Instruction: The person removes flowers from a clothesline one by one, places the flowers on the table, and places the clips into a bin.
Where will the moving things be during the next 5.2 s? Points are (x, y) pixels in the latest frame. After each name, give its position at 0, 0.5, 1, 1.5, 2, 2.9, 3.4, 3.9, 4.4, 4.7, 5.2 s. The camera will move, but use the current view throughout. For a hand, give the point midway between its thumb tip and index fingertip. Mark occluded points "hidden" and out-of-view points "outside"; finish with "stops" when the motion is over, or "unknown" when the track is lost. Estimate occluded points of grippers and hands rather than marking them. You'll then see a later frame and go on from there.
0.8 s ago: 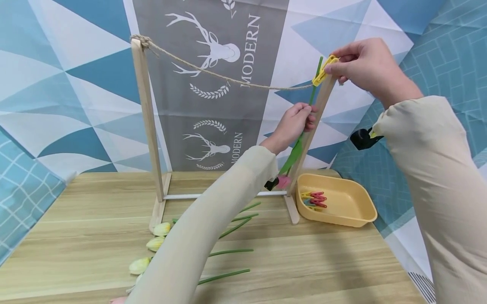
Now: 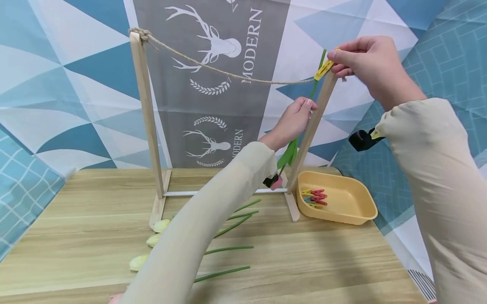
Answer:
pink tulip: (293, 145) (287, 148) (272, 154) (261, 168) (247, 187) (233, 214) (176, 216) (182, 219) (184, 230) (176, 243) (175, 253)
yellow clothespin: (325, 68) (325, 69) (336, 60) (345, 73) (343, 104) (334, 157) (331, 175) (331, 186) (325, 191) stops
left hand: (311, 104) (307, 105) (293, 112) (291, 130) (285, 154) (266, 186) (253, 199) (246, 208) (236, 222) (231, 230) (226, 241)
right hand: (328, 52) (330, 52) (348, 43) (356, 59) (353, 95) (343, 151) (337, 170) (336, 182) (330, 189) stops

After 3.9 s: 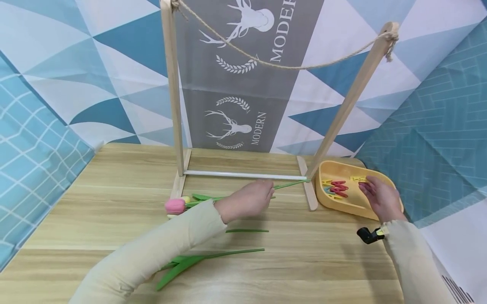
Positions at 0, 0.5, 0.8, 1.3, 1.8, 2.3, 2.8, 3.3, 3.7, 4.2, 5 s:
pink tulip: (202, 201) (204, 212) (196, 224) (195, 233) (190, 244) (182, 261) (180, 270) (182, 277) stops
yellow clothespin: (359, 179) (351, 184) (350, 185) (348, 185) (348, 185) (344, 189) (341, 190) (340, 193) stops
left hand: (268, 196) (257, 208) (252, 216) (246, 226) (239, 237) (232, 254) (232, 264) (233, 271) (231, 275) stops
right hand: (365, 175) (358, 182) (356, 182) (357, 185) (356, 186) (351, 187) (349, 189) (347, 190) (347, 191) (345, 192) (344, 200)

